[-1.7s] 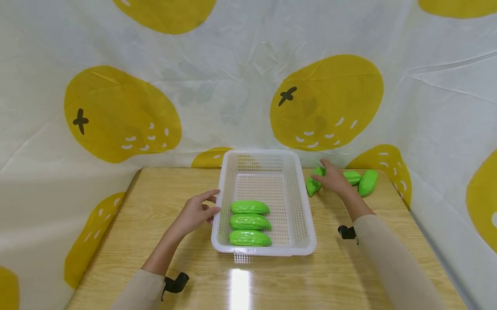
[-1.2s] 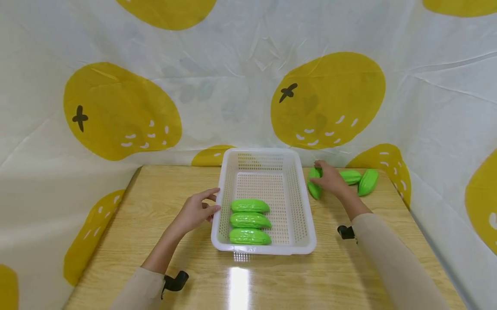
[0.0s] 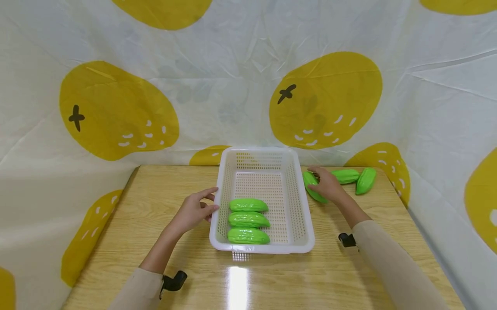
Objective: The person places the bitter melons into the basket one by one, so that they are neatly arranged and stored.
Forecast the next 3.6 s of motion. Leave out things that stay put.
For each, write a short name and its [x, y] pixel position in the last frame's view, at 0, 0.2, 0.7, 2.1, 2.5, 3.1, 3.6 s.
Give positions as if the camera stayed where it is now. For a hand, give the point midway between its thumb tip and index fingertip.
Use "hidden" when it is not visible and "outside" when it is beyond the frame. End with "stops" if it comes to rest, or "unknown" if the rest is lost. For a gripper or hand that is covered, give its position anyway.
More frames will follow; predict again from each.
green bitter melon: [314, 187] [314, 187] [314, 188] [322, 173] [318, 161] [296, 158] [277, 161]
right hand: [313, 178] [313, 179] [312, 181] [323, 169] [318, 157] [295, 154] [275, 159]

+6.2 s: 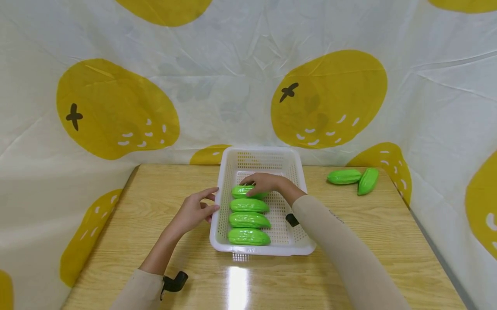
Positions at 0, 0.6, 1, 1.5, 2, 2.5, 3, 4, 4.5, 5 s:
right hand: [247, 193] [249, 192] [249, 192] [249, 189] [252, 176] [279, 158] [313, 154] [349, 162] [341, 172] [339, 175]

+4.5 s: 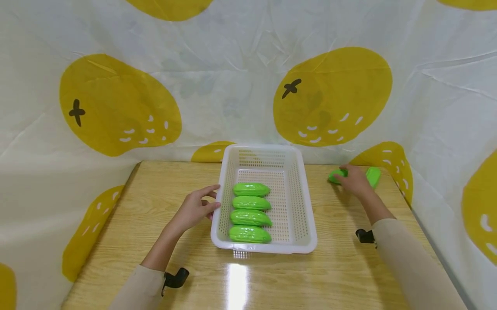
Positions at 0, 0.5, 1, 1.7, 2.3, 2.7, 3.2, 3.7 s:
green bitter melon: [340, 177] [339, 181] [340, 181] [335, 182] [333, 183] [336, 180] [337, 165] [325, 151]
right hand: [343, 171] [341, 174] [344, 174] [340, 174] [339, 177] [341, 173] [341, 156] [328, 141]

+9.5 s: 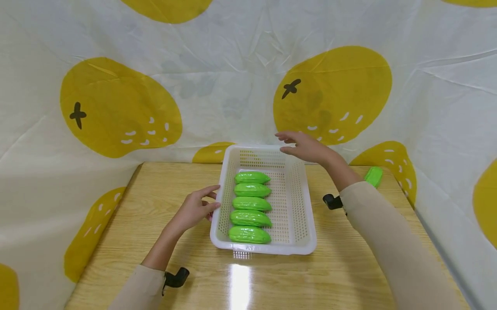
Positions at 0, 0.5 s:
right hand: [283, 142] [324, 136]

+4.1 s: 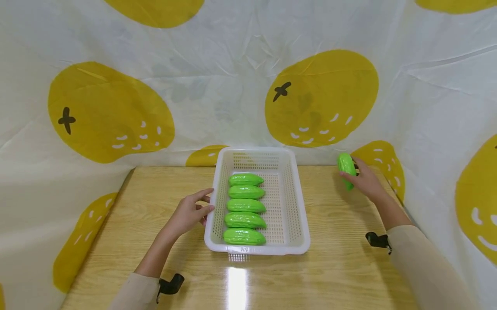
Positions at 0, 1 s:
green bitter melon: [347, 170] [308, 158]
right hand: [351, 163] [310, 154]

